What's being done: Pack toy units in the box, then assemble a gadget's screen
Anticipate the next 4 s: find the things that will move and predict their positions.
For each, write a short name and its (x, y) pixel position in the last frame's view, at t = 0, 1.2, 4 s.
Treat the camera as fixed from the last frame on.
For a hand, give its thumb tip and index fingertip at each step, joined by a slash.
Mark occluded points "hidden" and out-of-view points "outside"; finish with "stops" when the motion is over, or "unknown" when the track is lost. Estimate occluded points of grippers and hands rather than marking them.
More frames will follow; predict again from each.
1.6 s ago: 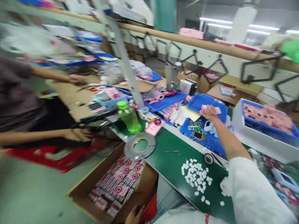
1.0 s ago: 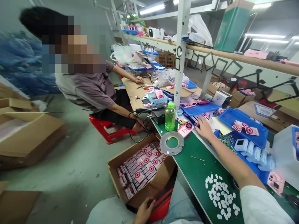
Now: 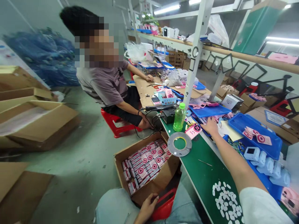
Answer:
stack of pink toy units: hidden (212, 123) (129, 113)
left hand: (160, 196)/(160, 199) (157, 189)/(157, 191) unknown
right hand: (201, 125)/(208, 120) (213, 122)/(216, 119) (133, 106)/(134, 110)

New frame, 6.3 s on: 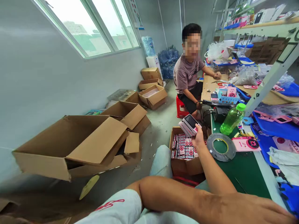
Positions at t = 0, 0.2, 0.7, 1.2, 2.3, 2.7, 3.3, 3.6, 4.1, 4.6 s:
stack of pink toy units: (189, 125) (189, 124) (191, 124) (189, 126) (183, 132) (185, 132) (186, 132) (186, 131) (184, 133) (189, 133)

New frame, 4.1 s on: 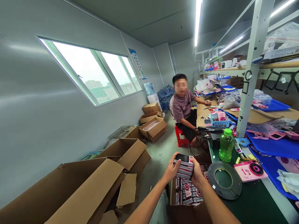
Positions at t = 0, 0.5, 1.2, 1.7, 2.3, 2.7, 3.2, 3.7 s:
stack of pink toy units: (184, 166) (189, 166) (190, 162) (189, 164) (190, 162) stops
left hand: (181, 158)/(181, 153) (180, 155)/(184, 153) (185, 158)/(185, 149) (183, 155)/(185, 150) (184, 154)/(186, 149) (187, 151)/(189, 147) stops
right hand: (189, 158)/(185, 160) (192, 156)/(188, 159) (194, 157)/(191, 157) (193, 157)/(190, 156) (194, 157)/(192, 158) (196, 156)/(193, 156) stops

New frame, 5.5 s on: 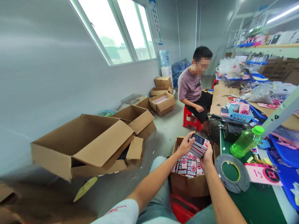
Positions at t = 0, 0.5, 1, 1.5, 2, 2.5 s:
stack of pink toy units: (199, 146) (198, 146) (194, 152) outside outside outside
left hand: (194, 137)/(195, 132) (193, 141)/(194, 135) (188, 149)/(187, 140) outside/(272, 202) outside outside

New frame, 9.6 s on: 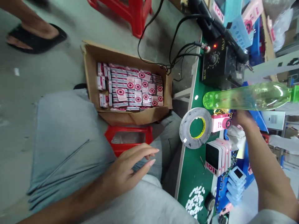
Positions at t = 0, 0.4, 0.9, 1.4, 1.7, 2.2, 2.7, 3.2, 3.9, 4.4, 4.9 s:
single pink toy unit: hidden (238, 118) (243, 122) (259, 162) (213, 179) (210, 164) (211, 167) (210, 166) stops
white cloth: (236, 135) (236, 135) (236, 135) (236, 135) (236, 135) (236, 135) (236, 135) (230, 131) (229, 131) (228, 137) (228, 137)
left hand: (149, 159)/(158, 153) (148, 156)/(155, 150) (148, 156)/(154, 152) (160, 167)/(166, 165) (197, 192)/(212, 178) (202, 179)/(218, 172) (202, 176)/(217, 170) (201, 175)/(215, 168) (203, 177)/(215, 170) (203, 177)/(213, 169) (203, 177)/(213, 168)
right hand: (231, 113)/(230, 109) (235, 119)/(237, 110) (239, 129)/(249, 120) (248, 174)/(268, 168) (211, 190)/(222, 195) (206, 182)/(208, 178) (233, 129)/(241, 128) (227, 126)/(234, 123) (227, 132)/(235, 126) (237, 135)/(237, 127) (230, 132)/(235, 129)

